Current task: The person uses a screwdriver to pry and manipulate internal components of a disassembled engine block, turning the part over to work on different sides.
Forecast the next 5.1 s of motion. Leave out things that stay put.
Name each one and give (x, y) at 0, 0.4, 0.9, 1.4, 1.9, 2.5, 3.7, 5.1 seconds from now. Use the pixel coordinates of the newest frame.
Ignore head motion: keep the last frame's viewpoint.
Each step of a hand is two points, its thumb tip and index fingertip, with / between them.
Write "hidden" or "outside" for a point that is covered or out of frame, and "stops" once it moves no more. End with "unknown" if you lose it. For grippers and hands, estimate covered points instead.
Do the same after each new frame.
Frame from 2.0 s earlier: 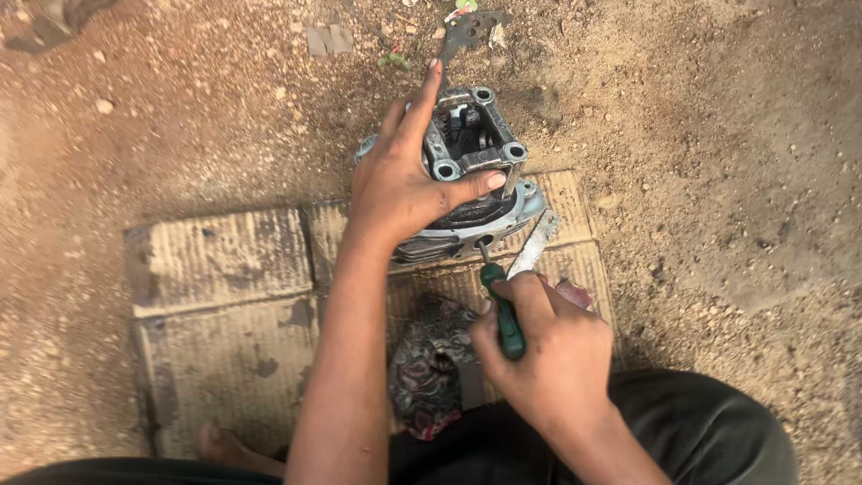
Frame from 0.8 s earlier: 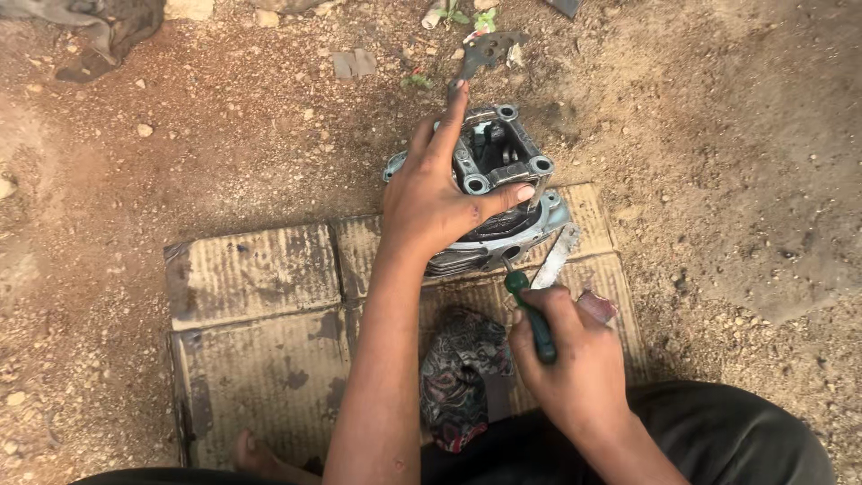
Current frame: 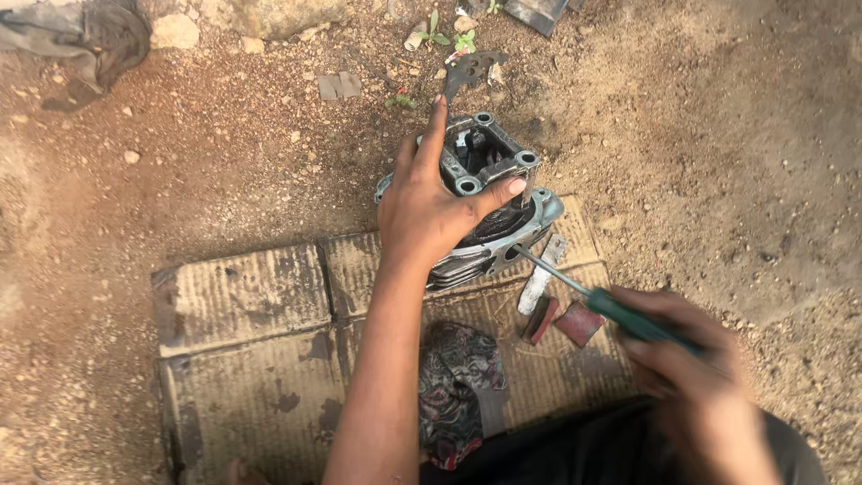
green-handled screwdriver: (609, 304) (681, 287) (630, 292) (650, 307) (648, 299) (556, 295) (539, 292) (531, 300)
left hand: (525, 189)/(440, 101) (533, 194)/(446, 101) (536, 192)/(447, 100) (535, 193)/(450, 95) (529, 187)/(444, 89) (509, 238)/(454, 120) (466, 190)/(429, 133) (465, 189)/(425, 136)
right hand: (638, 350)/(620, 294) (743, 336)/(706, 281) (645, 331)/(620, 298) (693, 300)/(684, 296) (692, 309)/(703, 330) (559, 318)/(559, 290) (542, 324)/(549, 280) (533, 322)/(541, 287)

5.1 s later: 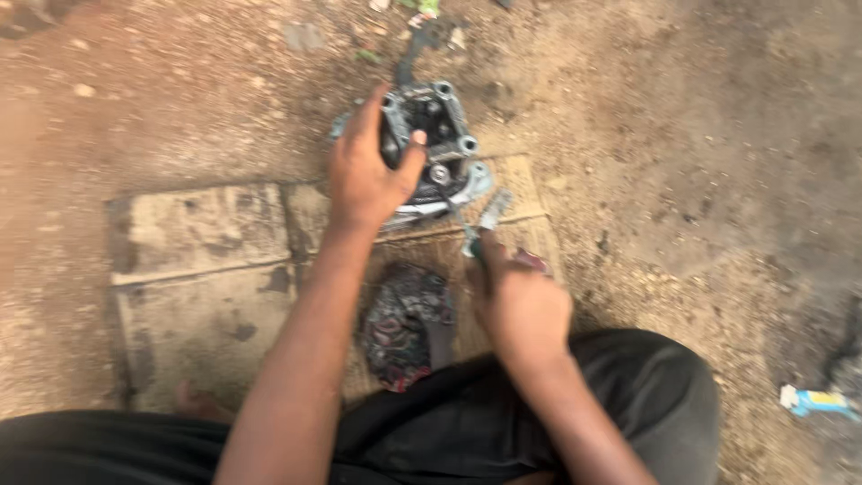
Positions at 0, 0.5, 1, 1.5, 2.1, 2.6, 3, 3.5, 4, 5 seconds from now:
green-handled screwdriver: (475, 245) (525, 237) (502, 221) (476, 245) (476, 232) (486, 245) (500, 243) (504, 233) (475, 245) (471, 244)
left hand: (416, 138)/(380, 85) (378, 122)/(367, 96) (402, 129)/(373, 91) (407, 136)/(378, 95) (405, 133)/(374, 93) (410, 129)/(380, 85) (407, 136)/(380, 93) (409, 135)/(381, 93) (396, 135)/(383, 99) (409, 132)/(383, 94)
right hand: (476, 265)/(485, 234) (535, 262)/(531, 216) (492, 246)/(515, 212) (470, 274)/(477, 238) (476, 262)/(486, 232) (487, 270)/(492, 244) (501, 269)/(502, 243) (505, 258)/(506, 237) (478, 268)/(484, 245) (475, 265)/(473, 235)

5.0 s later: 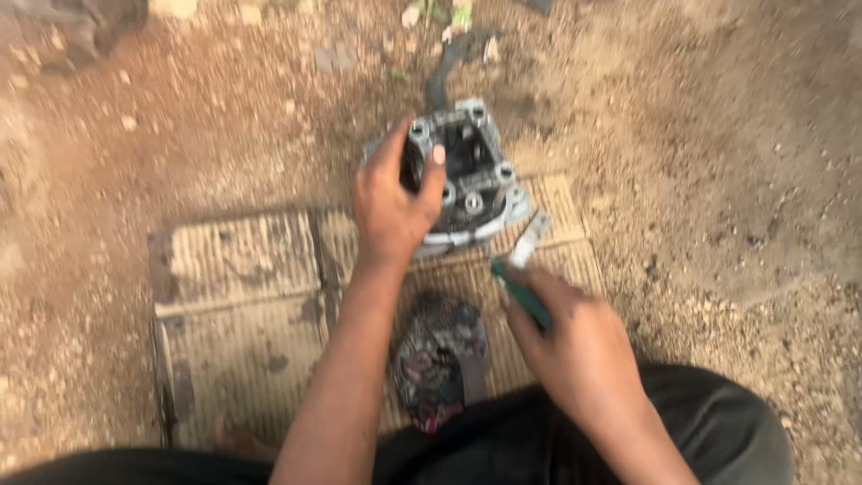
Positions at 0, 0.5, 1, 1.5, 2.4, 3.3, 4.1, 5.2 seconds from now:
green-handled screwdriver: (505, 275) (495, 277) (490, 257) (492, 277) (488, 265) (491, 274) (485, 264) (481, 280)
right hand: (509, 298)/(507, 264) (497, 305)/(496, 267) (498, 300)/(501, 267) (493, 309)/(497, 276) (495, 303)/(496, 265) (499, 305)/(500, 273) (493, 313)/(492, 258) (483, 316)/(487, 251)

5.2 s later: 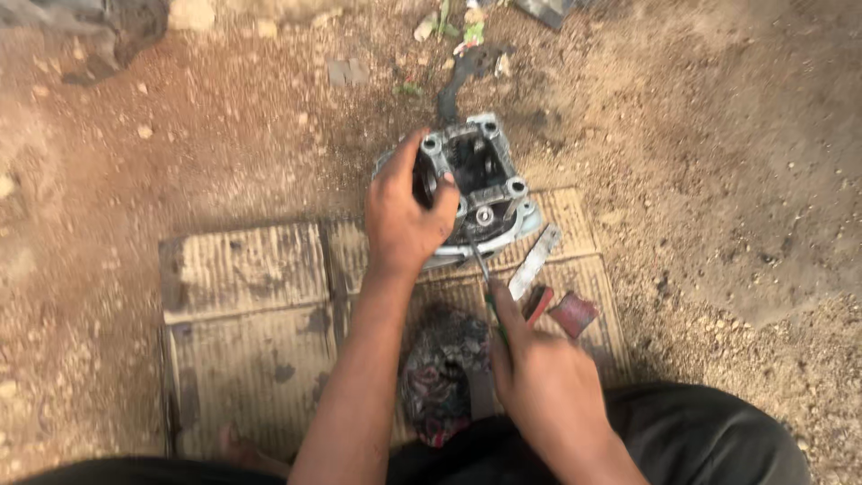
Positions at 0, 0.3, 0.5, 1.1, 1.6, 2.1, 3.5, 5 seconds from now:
green-handled screwdriver: (492, 299) (500, 304) (498, 301) (493, 303) (498, 287) (499, 287) (491, 276) (571, 284)
left hand: (444, 177)/(422, 125) (445, 175)/(421, 126) (446, 180)/(419, 129) (445, 186)/(421, 127) (444, 187)/(421, 135) (443, 185)/(419, 131) (444, 179)/(416, 122) (413, 156)/(420, 137)
right hand: (494, 336)/(497, 271) (500, 334)/(498, 274) (500, 341)/(498, 280) (497, 340)/(497, 279) (503, 330)/(502, 267) (505, 329)/(499, 269) (496, 322)/(501, 266) (586, 319)/(582, 270)

